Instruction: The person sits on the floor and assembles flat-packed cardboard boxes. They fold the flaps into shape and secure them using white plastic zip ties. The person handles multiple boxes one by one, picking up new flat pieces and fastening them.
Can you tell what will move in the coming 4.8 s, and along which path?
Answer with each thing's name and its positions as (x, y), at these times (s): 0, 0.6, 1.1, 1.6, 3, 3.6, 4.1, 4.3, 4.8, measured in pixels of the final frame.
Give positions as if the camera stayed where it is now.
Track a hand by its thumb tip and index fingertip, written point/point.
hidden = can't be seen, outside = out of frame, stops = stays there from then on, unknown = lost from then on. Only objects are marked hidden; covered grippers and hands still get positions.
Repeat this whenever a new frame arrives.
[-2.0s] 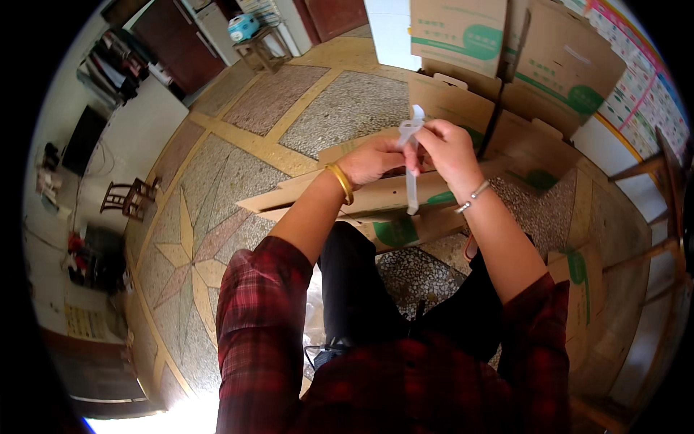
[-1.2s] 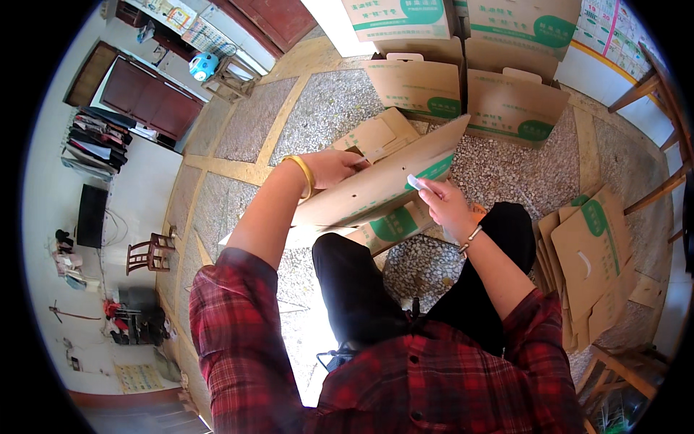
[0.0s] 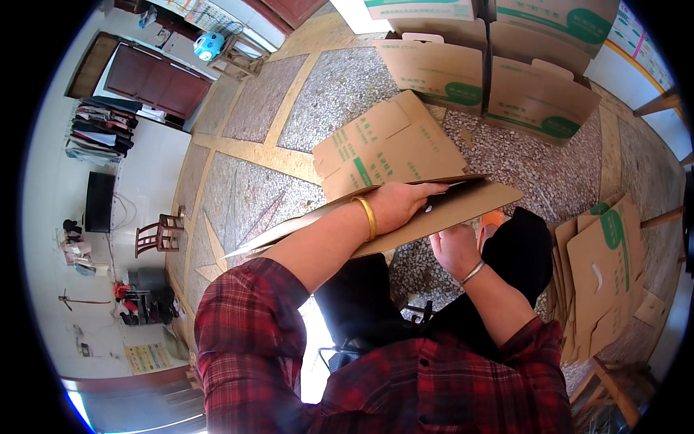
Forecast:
flat cardboard box with green print and handle holes: (418, 215) (406, 238) (404, 244) (391, 241) (376, 236) (379, 233) (377, 239) (370, 235) (383, 222)
white plastic carry handle: (428, 208) (419, 223) (426, 224) hidden hidden hidden hidden hidden hidden
left hand: (424, 203)/(442, 188) (411, 224)/(419, 217) (409, 230)/(415, 226) (412, 235)/(411, 231) (407, 229)/(409, 223) (405, 227)/(407, 222) (411, 226)/(416, 221) (412, 225)/(427, 217) (428, 212)/(435, 209)
right hand: (429, 227)/(436, 219) (426, 245)/(423, 224) (427, 245)/(427, 235) (426, 241)/(431, 240) (419, 242)/(422, 248) (426, 237)/(431, 231) (419, 244)/(420, 248) (418, 246)/(419, 249) (437, 255)/(435, 243)

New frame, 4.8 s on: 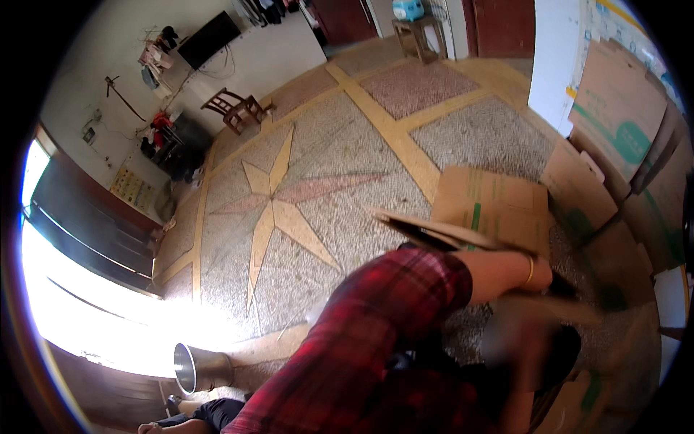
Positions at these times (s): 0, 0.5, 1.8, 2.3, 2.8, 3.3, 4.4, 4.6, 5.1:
flat cardboard box with green print and handle holes: (499, 277) (489, 264) (501, 238) (502, 237) (500, 296) (489, 300) stops
white plastic carry handle: hidden hidden (523, 264) (523, 265) (546, 307) (490, 301) stops
translucent plastic retaining strip: hidden hidden (518, 248) (520, 247) (529, 301) (518, 304) (517, 305) (516, 306) hidden
left hand: (531, 293)/(533, 294) (530, 284)/(536, 288) (507, 238)/(507, 244) (513, 238)/(511, 243) (514, 293)/(511, 296) (497, 291)/(499, 296) (498, 298)/(498, 295) (496, 298)/(496, 295) (488, 304)/(490, 301)
right hand: (522, 327)/(525, 318) (512, 330)/(516, 324) (496, 258)/(499, 270) (494, 251)/(496, 252) (496, 312)/(500, 299) (485, 317)/(490, 304) (491, 310)/(495, 302) (490, 313)/(494, 302) (489, 316)/(492, 308)

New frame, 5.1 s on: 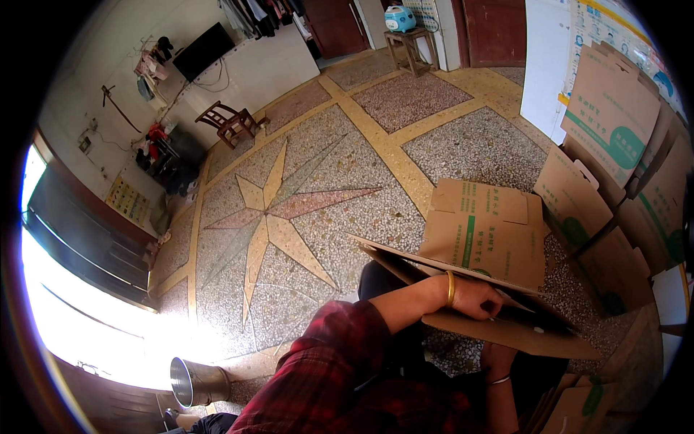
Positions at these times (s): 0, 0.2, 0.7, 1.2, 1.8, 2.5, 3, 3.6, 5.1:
flat cardboard box with green print and handle holes: (483, 317) (481, 318) (481, 316) (481, 321) (484, 327) (484, 331) (482, 329) stops

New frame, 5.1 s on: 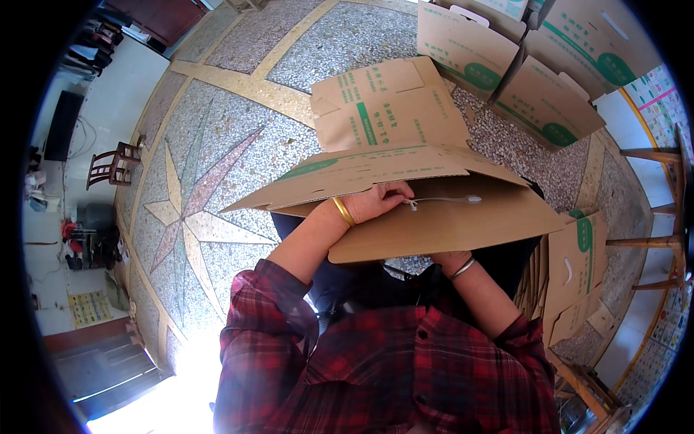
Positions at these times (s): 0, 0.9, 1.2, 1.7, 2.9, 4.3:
flat cardboard box with green print and handle holes: (410, 208) (403, 195) (400, 188) (397, 193) (403, 191) (412, 196)
white plastic carry handle: (413, 205) (415, 203) (417, 200) (418, 206) (423, 209) (435, 213)
left hand: (401, 200)/(404, 199) (411, 190)/(414, 177) (415, 186)/(418, 175) (417, 188)/(419, 175) (423, 195)/(427, 189) (432, 201)/(438, 193)
right hand: (420, 223)/(420, 209) (448, 271)/(448, 262) (432, 186)/(428, 181) (430, 192)/(424, 188) (433, 196)/(424, 192) (445, 206)/(438, 200)

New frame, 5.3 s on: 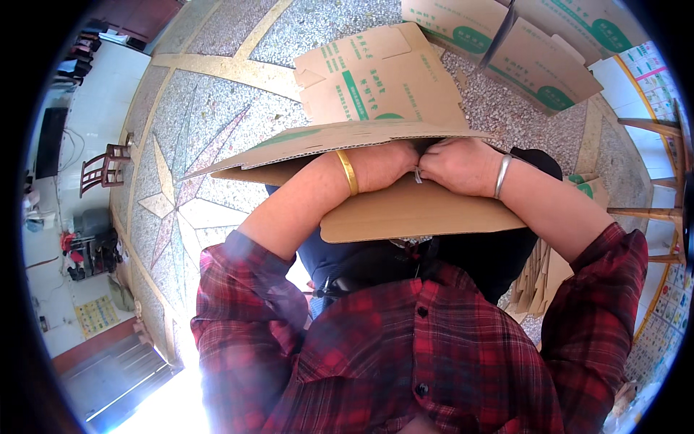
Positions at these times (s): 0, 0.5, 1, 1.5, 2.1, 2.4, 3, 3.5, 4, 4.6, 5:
flat cardboard box with green print and handle holes: (390, 179) (380, 180) (377, 182) (375, 181) (378, 179) (373, 176) (357, 147) (363, 125) (410, 78) (630, 188) (609, 227)
white plastic carry handle: (418, 176) (401, 189) (403, 192) (398, 189) (396, 187) (387, 187) (415, 185) (411, 166) (511, 135) (624, 236) (604, 251)
left hand: (408, 169)/(406, 168) (403, 164)/(411, 155) (397, 172)/(405, 158) (390, 184)/(393, 180) (387, 183)/(396, 174) (372, 186)/(383, 171) (305, 158)/(325, 153) (339, 120)/(328, 107) (313, 106)/(318, 70) (347, 103)/(353, 91) (341, 114)/(345, 105)
right hand: (431, 178)/(434, 173) (414, 182)/(421, 177) (425, 190)/(429, 188) (420, 188)/(428, 187) (473, 246)/(463, 217) (477, 236)/(466, 212) (474, 169)/(476, 152) (450, 110)/(460, 99) (481, 75)/(497, 76) (641, 273)/(640, 265) (600, 291)/(599, 282)

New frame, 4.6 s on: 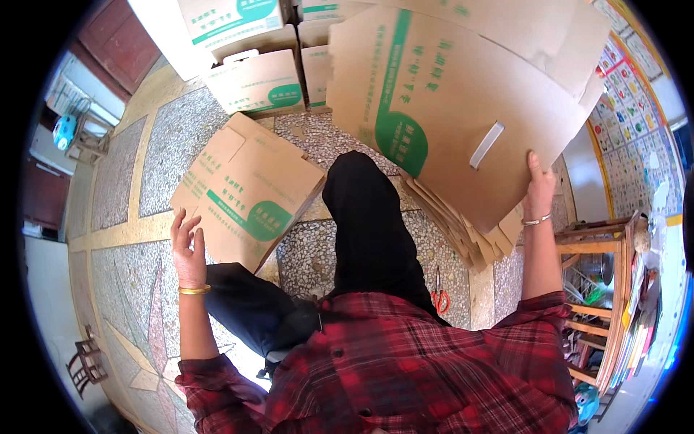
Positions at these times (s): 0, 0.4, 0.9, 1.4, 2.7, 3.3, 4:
flat cardboard box with green print and handle holes: (461, 103) (485, 146) (498, 161) (470, 153) stops
white plastic carry handle: (487, 144) (499, 166) (504, 163) hidden hidden (430, 168) hidden
flat cardboard box with green print: (247, 190) (247, 190) (247, 190) (247, 190) (248, 191) (206, 164) (238, 113)
left hand: (198, 232)/(197, 220) (209, 237)/(208, 228) (205, 262)/(205, 255) (189, 285)/(189, 279) (246, 271)/(243, 274) (159, 208)/(169, 207) (163, 245)/(178, 231)
right hand: (532, 153)/(529, 147) (524, 197)/(518, 191) (511, 188)/(506, 182) (423, 152)/(419, 156) (358, 156)/(356, 146) (342, 174)/(339, 155) (262, 98)/(263, 89)

